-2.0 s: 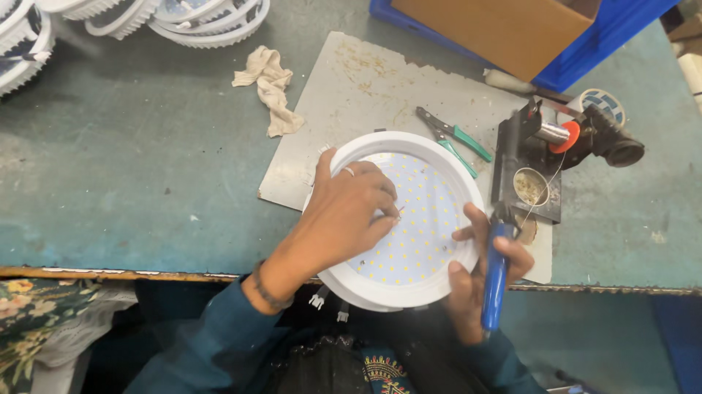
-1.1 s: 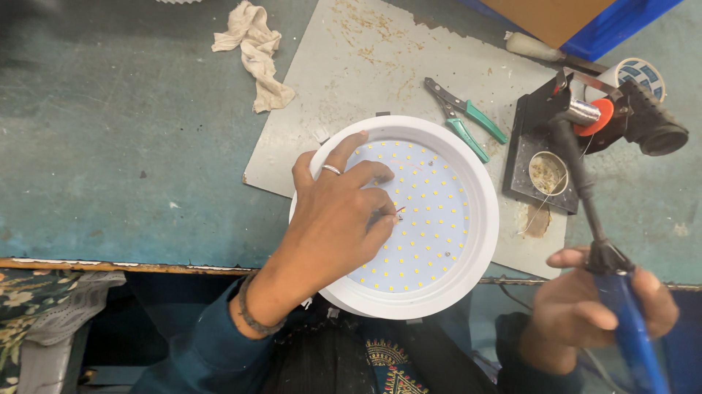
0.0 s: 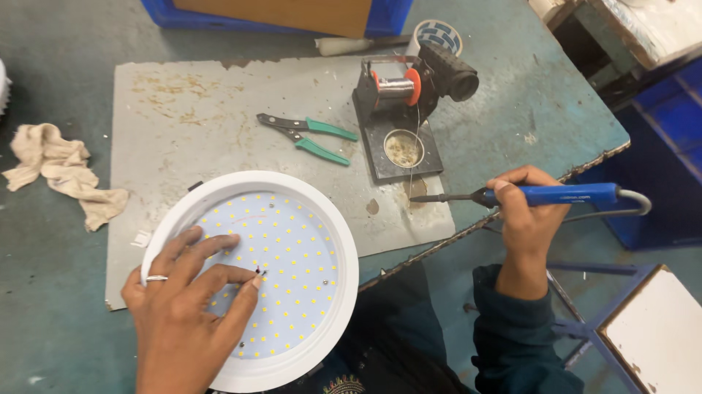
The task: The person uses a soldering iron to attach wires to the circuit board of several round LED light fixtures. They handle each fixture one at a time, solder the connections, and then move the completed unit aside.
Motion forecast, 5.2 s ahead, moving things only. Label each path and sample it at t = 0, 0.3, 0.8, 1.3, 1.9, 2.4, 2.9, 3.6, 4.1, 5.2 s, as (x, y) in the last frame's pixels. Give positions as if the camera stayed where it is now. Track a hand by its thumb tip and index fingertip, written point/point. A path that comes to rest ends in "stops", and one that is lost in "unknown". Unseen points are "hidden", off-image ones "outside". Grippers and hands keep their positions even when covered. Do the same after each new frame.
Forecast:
blue-handled soldering iron: (510, 196) (505, 201) (500, 201) (501, 203) (505, 200) (535, 196) (422, 240) (403, 234) (395, 235) (410, 232)
round white LED light fixture: (250, 280) (256, 277) (249, 278) (238, 289) (230, 292) (175, 324) (119, 384) (126, 379) (121, 383) (128, 373)
left hand: (254, 287)/(248, 284) (258, 287)/(251, 282) (257, 288)/(250, 283) (256, 292)/(249, 289) (256, 293)/(250, 291) (248, 293)/(237, 292) (242, 291)/(237, 290) (243, 289)/(240, 287) (237, 285)/(237, 282) (243, 282)/(240, 279)
right hand: (504, 183)/(496, 183) (498, 188)/(491, 189) (494, 189)/(485, 189) (495, 190)/(486, 190) (504, 189)/(493, 189) (550, 186)/(539, 189) (440, 225)/(445, 222) (414, 225)/(416, 217) (409, 226)/(405, 223) (429, 224)/(429, 222)

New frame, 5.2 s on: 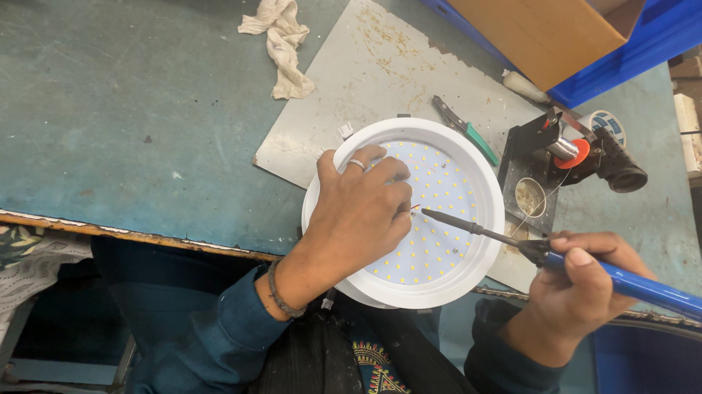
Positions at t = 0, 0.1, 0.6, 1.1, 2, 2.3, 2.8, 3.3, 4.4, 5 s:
blue-handled soldering iron: (554, 259) (558, 260) (624, 296) (608, 282) (644, 282) (625, 263) (500, 247) (569, 246) (513, 255) (511, 258)
round white LED light fixture: (404, 212) (406, 212) (461, 194) (473, 196) (481, 221) (481, 221) (460, 228) (483, 237) (468, 244) (465, 243)
left hand: (403, 212)/(399, 209) (405, 212)/(400, 210) (404, 220)/(397, 212) (405, 220)/(397, 215) (319, 254)/(305, 237) (379, 148)/(415, 113) (392, 232)/(407, 221) (400, 240)/(421, 223) (421, 247)/(419, 243) (422, 248)/(416, 241)
right hand: (586, 262)/(576, 262) (593, 266)/(580, 264) (638, 288)/(625, 283) (617, 272)/(604, 268) (680, 295)/(662, 281) (630, 297)/(637, 255) (466, 273)/(500, 258) (499, 274)/(568, 246) (472, 289)/(514, 273) (470, 291)/(513, 270)

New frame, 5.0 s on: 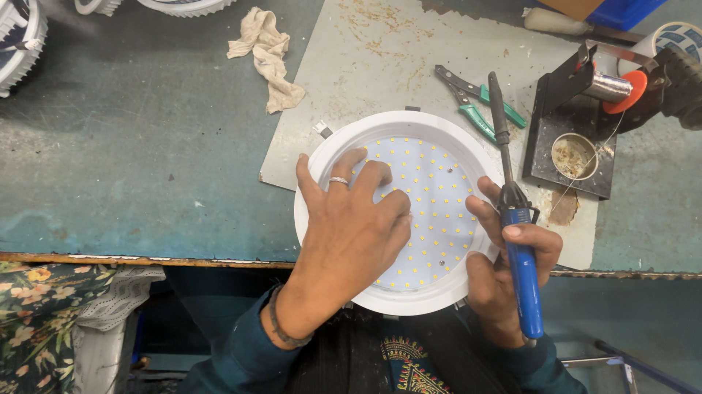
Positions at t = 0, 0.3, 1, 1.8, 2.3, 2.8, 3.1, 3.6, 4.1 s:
blue-handled soldering iron: (517, 217) (515, 217) (514, 217) (551, 224) (577, 265) (537, 254) (533, 255) (557, 234) (563, 235)
round white LED light fixture: (399, 211) (399, 212) (396, 214) (388, 218) (366, 221) (358, 223) (360, 222) (365, 221) (366, 218)
left hand: (404, 219)/(397, 212) (399, 212)/(390, 210) (399, 216)/(392, 214) (392, 217)/(383, 218) (389, 217)/(381, 215) (385, 216)/(378, 216) (386, 216)/(377, 216) (388, 215)/(380, 214) (389, 215)/(382, 213)
right hand: (480, 256)/(511, 230) (482, 257)/(511, 231) (479, 257)/(509, 233) (519, 242)/(555, 224) (610, 276)/(612, 257) (548, 255)/(551, 236) (544, 255)/(554, 238) (582, 232)/(600, 214) (595, 235)/(617, 220)

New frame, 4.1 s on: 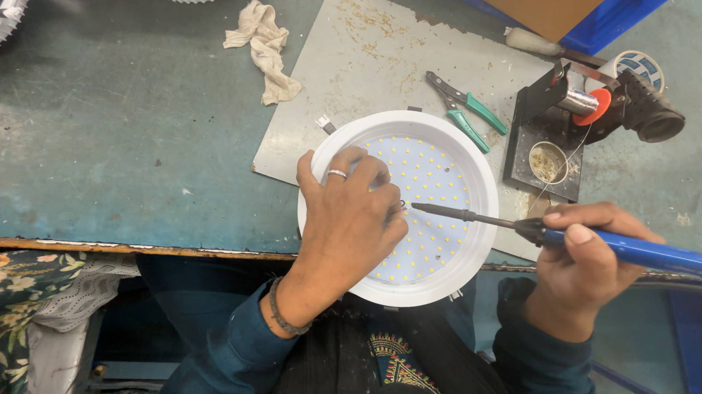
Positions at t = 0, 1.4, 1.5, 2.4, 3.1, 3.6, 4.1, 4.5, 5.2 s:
blue-handled soldering iron: (552, 235) (554, 234) (549, 234) (529, 167) (527, 186) (492, 196) (476, 203) (478, 222) (478, 227)
round white LED light fixture: (399, 207) (397, 207) (397, 206) (410, 199) (410, 211) (115, 124) (134, 102) stops
round white LED light fixture: hidden hidden hidden hidden (334, 267) (389, 227) (380, 226) (392, 219) (391, 223)
left hand: (398, 213)/(390, 211) (395, 213)/(389, 212) (395, 213)/(390, 211) (356, 212)/(341, 178) (340, 173)/(336, 130) (79, 182)/(29, 159) (309, 234)/(308, 211) (382, 227)/(391, 218) (404, 246)/(398, 216)
right hand: (580, 235)/(598, 222) (583, 233)/(601, 223) (577, 232)/(593, 223) (541, 207)/(540, 160) (537, 217)/(539, 181) (447, 231)/(491, 199) (441, 243)/(475, 202) (439, 258)/(478, 223) (434, 262)/(479, 232)

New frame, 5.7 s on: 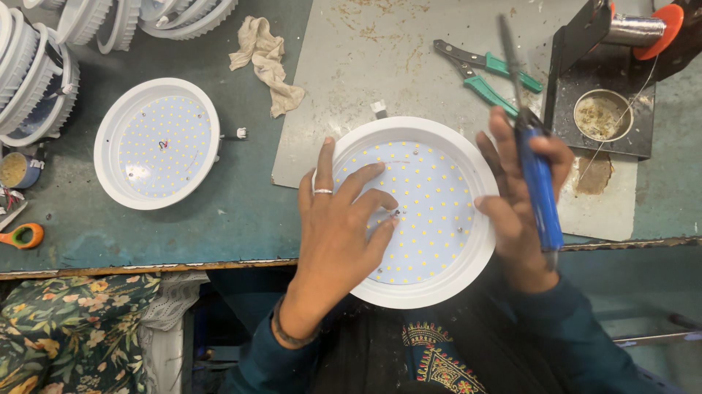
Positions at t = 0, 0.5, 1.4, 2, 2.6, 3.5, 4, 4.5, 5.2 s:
blue-handled soldering iron: (531, 140) (518, 212) (521, 215) (515, 211) (513, 209) (576, 210) (601, 235) (541, 222) (547, 237)
round white LED light fixture: (403, 211) (398, 199) (405, 198) (406, 196) (406, 194) (412, 191) stops
left hand: (391, 221)/(388, 211) (378, 203)/(383, 202) (387, 212)/(394, 206) (392, 206)/(388, 203) (383, 207)/(379, 209) (371, 204)/(372, 205) (373, 201)/(374, 202) (375, 198)/(376, 199) (377, 203)/(376, 205)
right hand: (482, 205)/(528, 154) (467, 244)/(507, 230) (473, 243)/(508, 232) (470, 242)/(501, 230) (467, 238)/(498, 227) (552, 244)/(604, 214) (636, 240)/(646, 218) (549, 214)/(550, 206) (552, 235)/(564, 216)

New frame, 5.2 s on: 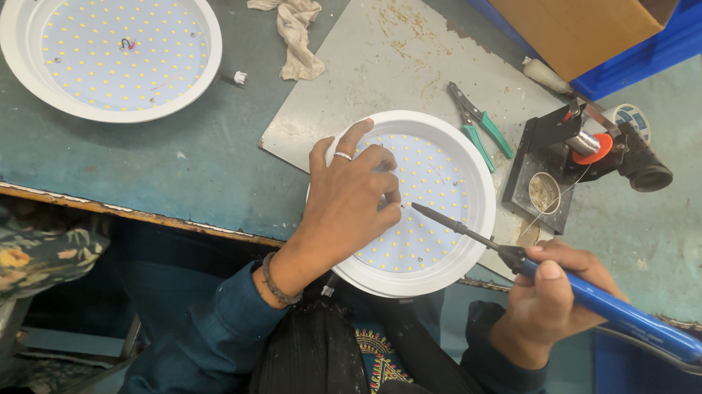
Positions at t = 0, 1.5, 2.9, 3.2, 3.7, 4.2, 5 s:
blue-handled soldering iron: (537, 270) (485, 172) (503, 189) (504, 189) (503, 190) (501, 190) (510, 195)
round white LED light fixture: (405, 202) (210, 13) stops
left hand: (392, 207)/(388, 209) (399, 140)/(433, 110) (389, 235)/(386, 235) (389, 238)/(386, 236) (390, 237)/(383, 234) (384, 236)/(376, 236) (381, 235)/(376, 234)
right hand: (549, 269)/(549, 257) (442, 231)/(491, 172) (446, 233)/(501, 199) (447, 234)/(501, 201) (446, 236)/(500, 202) (446, 235)/(499, 201) (455, 231)/(508, 205)

